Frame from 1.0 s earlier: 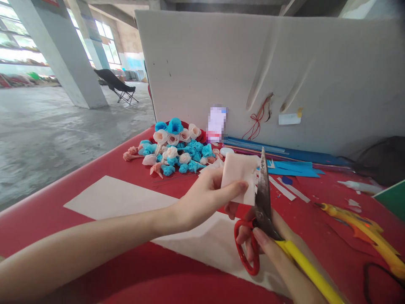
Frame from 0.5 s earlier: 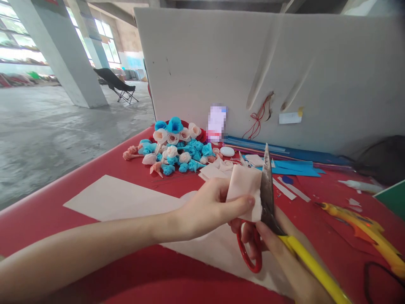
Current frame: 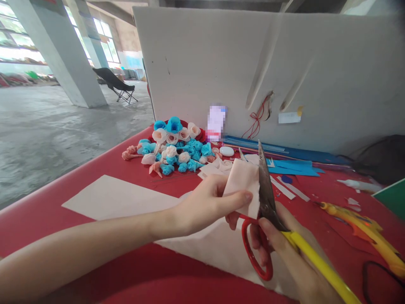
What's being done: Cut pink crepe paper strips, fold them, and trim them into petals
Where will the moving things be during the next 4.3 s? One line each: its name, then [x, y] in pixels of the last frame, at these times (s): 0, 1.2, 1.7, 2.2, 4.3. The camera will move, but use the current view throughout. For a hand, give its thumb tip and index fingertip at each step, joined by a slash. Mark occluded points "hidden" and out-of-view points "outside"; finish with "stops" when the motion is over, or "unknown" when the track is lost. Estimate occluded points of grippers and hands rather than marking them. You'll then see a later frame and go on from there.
scissors with red and yellow handles: [268, 213] [265, 203] [269, 206] [269, 200] [296, 190]
folded pink crepe paper piece: [244, 187] [236, 163] [242, 173] [239, 171] [252, 191]
left hand: [253, 195]/[244, 222] [236, 167]/[228, 187] [241, 177]/[227, 198] [238, 174]/[218, 189] [263, 201]/[254, 235]
right hand: [248, 221]/[241, 209] [258, 209]/[246, 207] [256, 215]/[246, 202] [260, 205]/[261, 216] [277, 195]/[268, 196]

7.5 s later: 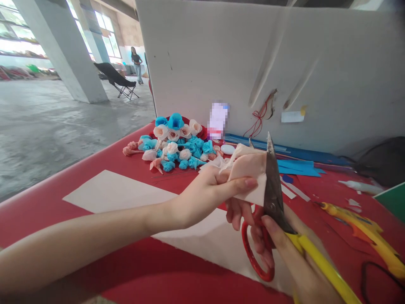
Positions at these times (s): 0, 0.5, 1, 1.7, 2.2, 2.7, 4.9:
scissors with red and yellow handles: [274, 211] [270, 203] [268, 200] [265, 198] [266, 196] hidden [283, 194]
folded pink crepe paper piece: [248, 173] [244, 168] [237, 161] [240, 170] [240, 167] [236, 167] [242, 171]
left hand: [259, 182]/[252, 220] [253, 177]/[239, 204] [244, 169]/[227, 190] [246, 179]/[224, 199] [245, 175]/[223, 195] [240, 174]/[219, 188] [252, 178]/[239, 197]
right hand: [258, 208]/[255, 227] [259, 207]/[255, 217] [255, 207]/[260, 227] [252, 203]/[254, 225] [254, 204]/[245, 210] unknown

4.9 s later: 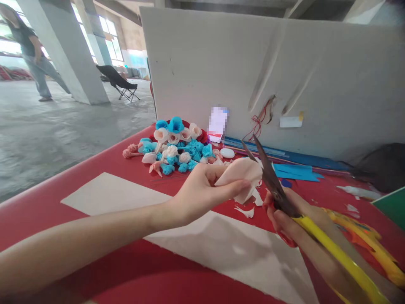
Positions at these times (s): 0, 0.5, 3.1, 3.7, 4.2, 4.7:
scissors with red and yellow handles: [282, 199] [280, 202] hidden [295, 211] [294, 211] [289, 208]
folded pink crepe paper piece: [241, 177] [238, 176] [243, 193] [245, 199] [244, 199] [242, 196]
left hand: [251, 183]/[238, 203] [251, 183]/[240, 200] [258, 200]/[261, 217] [256, 211]/[264, 219] [255, 208]/[252, 227] [256, 203]/[257, 217]
right hand: [268, 205]/[264, 205] [270, 208]/[271, 213] unknown

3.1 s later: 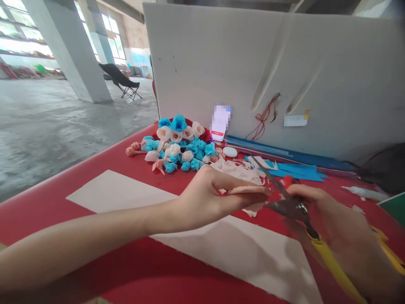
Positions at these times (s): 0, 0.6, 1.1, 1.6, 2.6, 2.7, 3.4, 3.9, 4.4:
scissors with red and yellow handles: hidden [300, 211] [300, 211] [295, 208] [280, 187] [277, 192] [274, 188] [274, 197] [274, 199]
folded pink crepe paper piece: [248, 192] [250, 198] [249, 198] [246, 195] [245, 199] [246, 201] [260, 201] [225, 156] [225, 155]
left hand: [264, 199]/[266, 217] [261, 210]/[270, 219] [261, 207]/[258, 226] [261, 202]/[262, 216] [261, 196]/[254, 210] [263, 198]/[255, 212] [261, 209]/[257, 203] [225, 156]/[222, 158] [223, 156]/[223, 157]

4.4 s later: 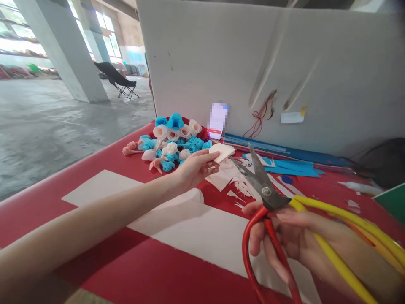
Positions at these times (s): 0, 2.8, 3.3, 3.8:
scissors with red and yellow handles: [269, 194] [284, 177] [287, 177] [291, 176]
folded pink crepe paper piece: [221, 153] [249, 195] [248, 220] [249, 195]
left hand: [220, 153]/[219, 154] [258, 215]/[255, 221] [253, 217]/[249, 230] [252, 194]/[232, 214]
right hand: [277, 212]/[253, 217] [260, 204]/[263, 194] unknown

